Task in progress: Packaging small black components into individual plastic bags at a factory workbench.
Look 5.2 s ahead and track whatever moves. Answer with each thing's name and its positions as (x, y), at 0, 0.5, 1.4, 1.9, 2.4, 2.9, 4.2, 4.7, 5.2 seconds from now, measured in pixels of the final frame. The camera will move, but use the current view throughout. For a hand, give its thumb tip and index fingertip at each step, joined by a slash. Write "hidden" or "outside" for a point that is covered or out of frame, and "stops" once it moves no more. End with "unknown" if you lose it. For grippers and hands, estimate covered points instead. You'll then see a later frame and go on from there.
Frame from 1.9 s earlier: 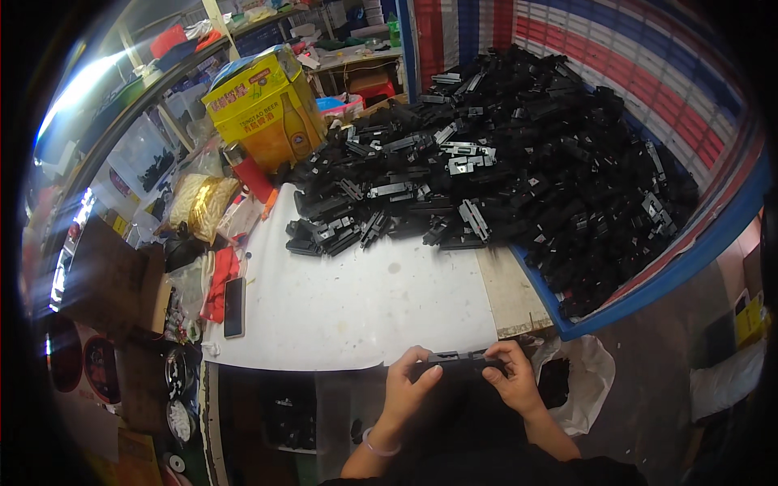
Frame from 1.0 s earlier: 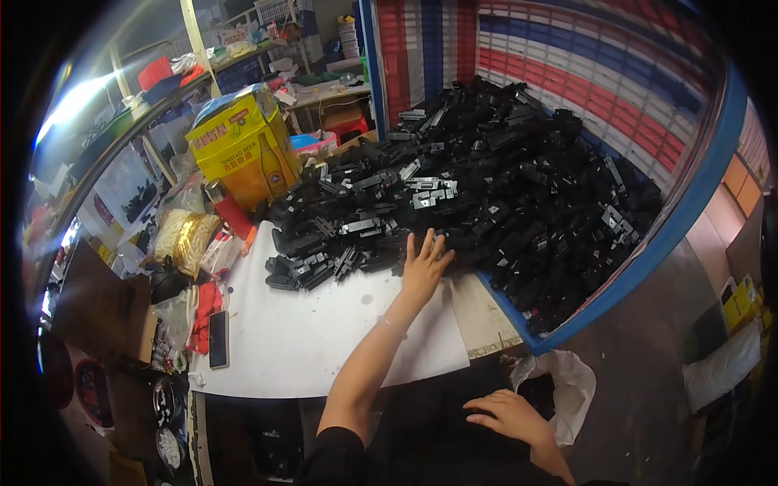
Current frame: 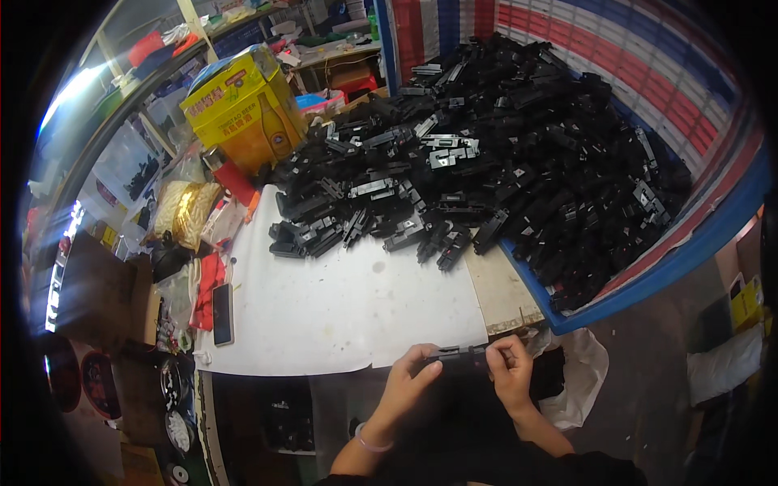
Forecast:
black plastic component: (453, 249) (453, 249) (439, 272) (434, 358) (441, 366) (448, 370) hidden hidden hidden
black plastic component: (405, 234) (405, 234) (405, 234) (405, 234) (405, 234) (405, 234) (441, 364) (454, 372) (479, 374)
left hand: (439, 366)/(442, 354) (445, 379)/(439, 366) (408, 397)/(408, 379) (415, 363)/(417, 354) (423, 370)/(422, 365) (427, 376)/(423, 366) (417, 360)/(429, 358) (429, 382)/(428, 371) (457, 388)/(449, 368)
right hand: (488, 348)/(492, 352) (490, 370)/(498, 359) (463, 280)/(461, 274) (477, 368)/(490, 351) (474, 363)/(482, 348) (485, 374)/(496, 360) (471, 378)/(469, 357) (476, 388)/(483, 362) (507, 377)/(520, 355)

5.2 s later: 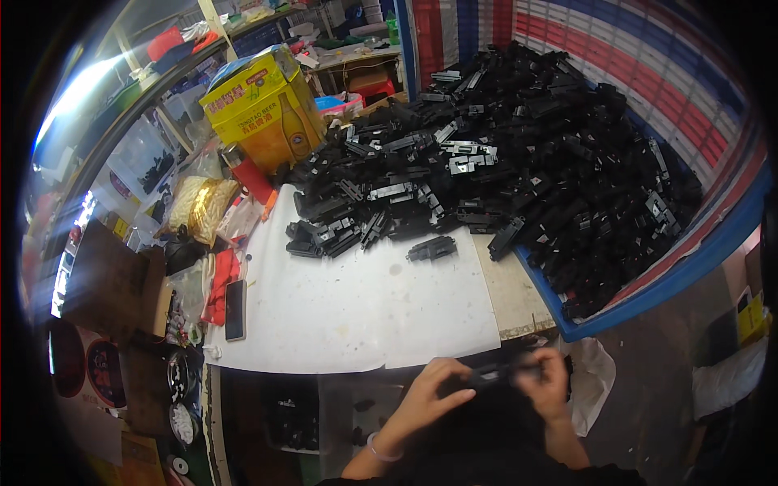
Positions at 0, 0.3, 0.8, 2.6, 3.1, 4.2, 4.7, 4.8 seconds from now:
black plastic component: (492, 375) (566, 393) hidden hidden hidden hidden hidden hidden
black plastic component: (432, 249) (432, 249) (507, 354) (363, 412) hidden hidden hidden hidden
black plastic component: (506, 238) (506, 238) (506, 238) (506, 238) (464, 311) (557, 379) hidden hidden
left hand: (469, 389)/(462, 370) (445, 287)/(431, 262) (481, 354)/(487, 332) (364, 416)/(352, 407) (426, 366)/(433, 352) (435, 376)/(435, 367) (434, 231)/(430, 220) (432, 229)/(430, 219)
right hand: (519, 381)/(532, 359) (574, 400)/(588, 376) (512, 356)/(496, 354) (496, 313)/(495, 299) (490, 316)/(487, 317) (556, 387)/(562, 381) (527, 400)/(534, 380) (521, 399)/(528, 379)

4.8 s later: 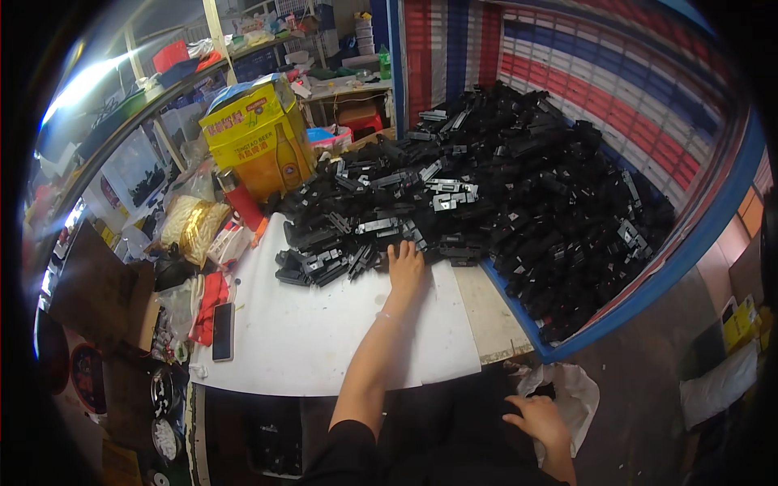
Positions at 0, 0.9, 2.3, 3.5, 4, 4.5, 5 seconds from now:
black plastic component: (402, 249) (447, 375) hidden hidden hidden hidden hidden
black plastic component: hidden hidden hidden hidden (290, 262) (409, 359) (418, 380)
left hand: (415, 262)/(413, 252) (424, 381)/(418, 372) (370, 442)/(353, 425) (361, 430)/(359, 412) (321, 275)/(310, 256) (383, 355)/(384, 354) (399, 392)/(393, 386)
right hand: (504, 419)/(509, 400) (466, 378)/(465, 362) (526, 445)/(528, 438) (529, 408)/(526, 408) (523, 408)/(523, 401) (434, 362)/(434, 338) (447, 381)/(448, 366)

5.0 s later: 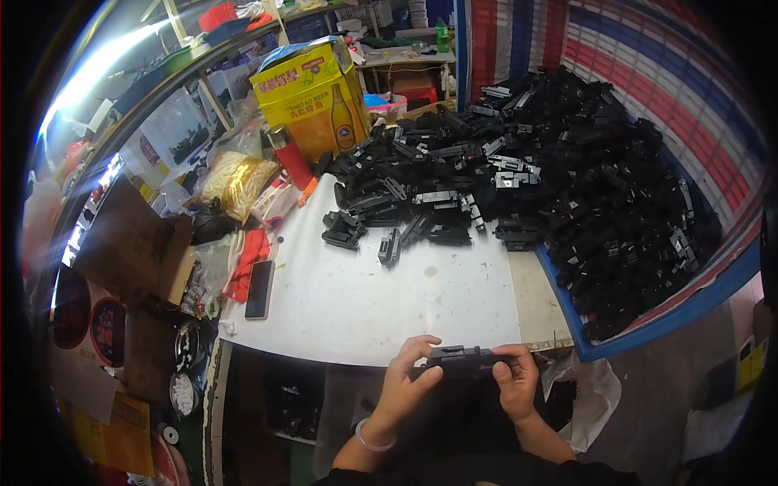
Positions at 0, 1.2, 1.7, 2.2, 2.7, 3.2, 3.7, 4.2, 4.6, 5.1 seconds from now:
black plastic component: (521, 242) (496, 261) (475, 358) (378, 398) hidden hidden hidden hidden hidden hidden
black plastic component: (518, 230) (518, 230) (518, 230) (518, 230) (494, 276) (476, 337) (475, 344) (586, 396) hidden hidden
black plastic component: (389, 247) (389, 247) (389, 247) (389, 247) (389, 247) (389, 247) (389, 247) (389, 247) (471, 334) (469, 367)
left hand: (442, 371)/(435, 364) (436, 395)/(435, 371) (457, 358)/(450, 355) (361, 413)/(343, 398) (444, 381)/(443, 354) (447, 342)/(445, 345) (453, 370)/(445, 360) (389, 258)/(374, 252) (443, 338)/(442, 322) (454, 381)/(449, 366)
right hand: (492, 366)/(494, 350) (513, 277)/(515, 259) (499, 364)/(503, 346) (503, 304)/(503, 281) (494, 291)/(496, 274) (496, 354)/(487, 344) (498, 365)/(504, 354) (586, 410)/(599, 395) (511, 372)/(514, 349) (499, 369)/(500, 360)

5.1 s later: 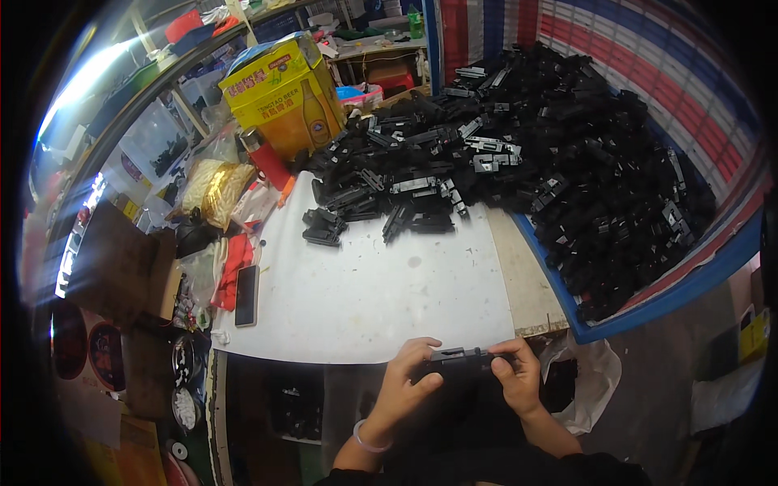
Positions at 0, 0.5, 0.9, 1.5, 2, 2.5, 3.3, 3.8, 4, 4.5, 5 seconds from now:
black plastic component: (457, 362) (488, 372) hidden hidden hidden hidden hidden hidden hidden hidden hidden
black plastic component: hidden hidden hidden (520, 246) (457, 341) (460, 352) (560, 387) hidden hidden hidden hidden
black plastic component: hidden hidden hidden hidden (437, 253) (437, 253) (436, 258) (417, 281) (440, 306) (468, 357) (474, 365)
left hand: (444, 377)/(439, 360) (424, 384)/(425, 367) (453, 379)/(453, 359) (443, 375)/(444, 357) (441, 339)/(444, 341) (442, 356)/(442, 353) (428, 273)/(443, 253) (418, 298)/(416, 272) (430, 319)/(424, 289) (446, 367)/(453, 332) (438, 375)/(432, 367)
right hand: (491, 361)/(492, 351) (516, 377)/(519, 371) (562, 304)/(559, 285) (518, 258)/(524, 243) (478, 343)/(474, 328) (489, 355)/(493, 342) (546, 399)/(553, 379) (540, 349)/(533, 349) (528, 354)/(519, 355) (512, 356)/(505, 356) (505, 361)/(500, 358)

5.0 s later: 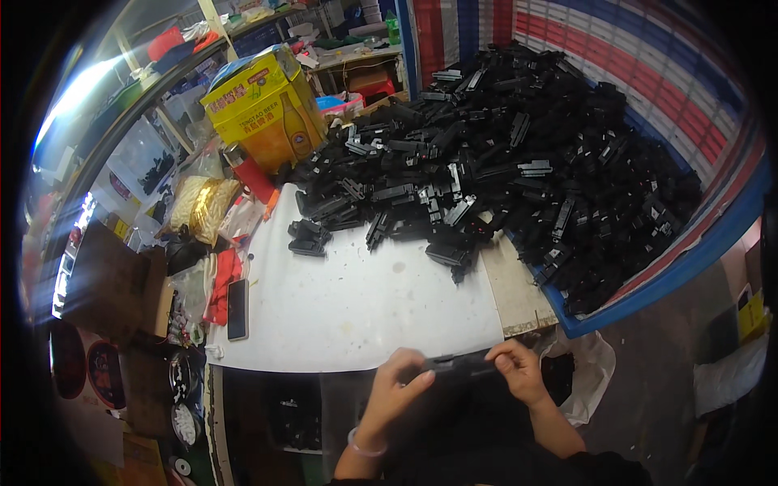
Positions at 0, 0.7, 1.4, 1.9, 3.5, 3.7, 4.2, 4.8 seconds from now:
black plastic component: (447, 255) (436, 274) (452, 345) (563, 366) hidden hidden hidden hidden
black plastic component: hidden (442, 246) (442, 246) (442, 246) (383, 390) hidden hidden hidden
black plastic component: hidden hidden (462, 260) (462, 260) (462, 260) (464, 256) (463, 333) (459, 348)
left hand: (426, 377)/(420, 370) (418, 367)/(429, 359) (426, 346)/(427, 347) (447, 344)/(443, 323) (380, 402)/(369, 390) (376, 428)/(365, 415) (457, 365)/(436, 335) (433, 347)/(432, 346)
right hand: (492, 360)/(488, 358) (458, 288)/(455, 279) (476, 350)/(478, 333) (570, 367)/(578, 353) (472, 348)/(474, 337) (471, 289)/(459, 278) (473, 319)/(480, 306) (484, 352)/(488, 336)

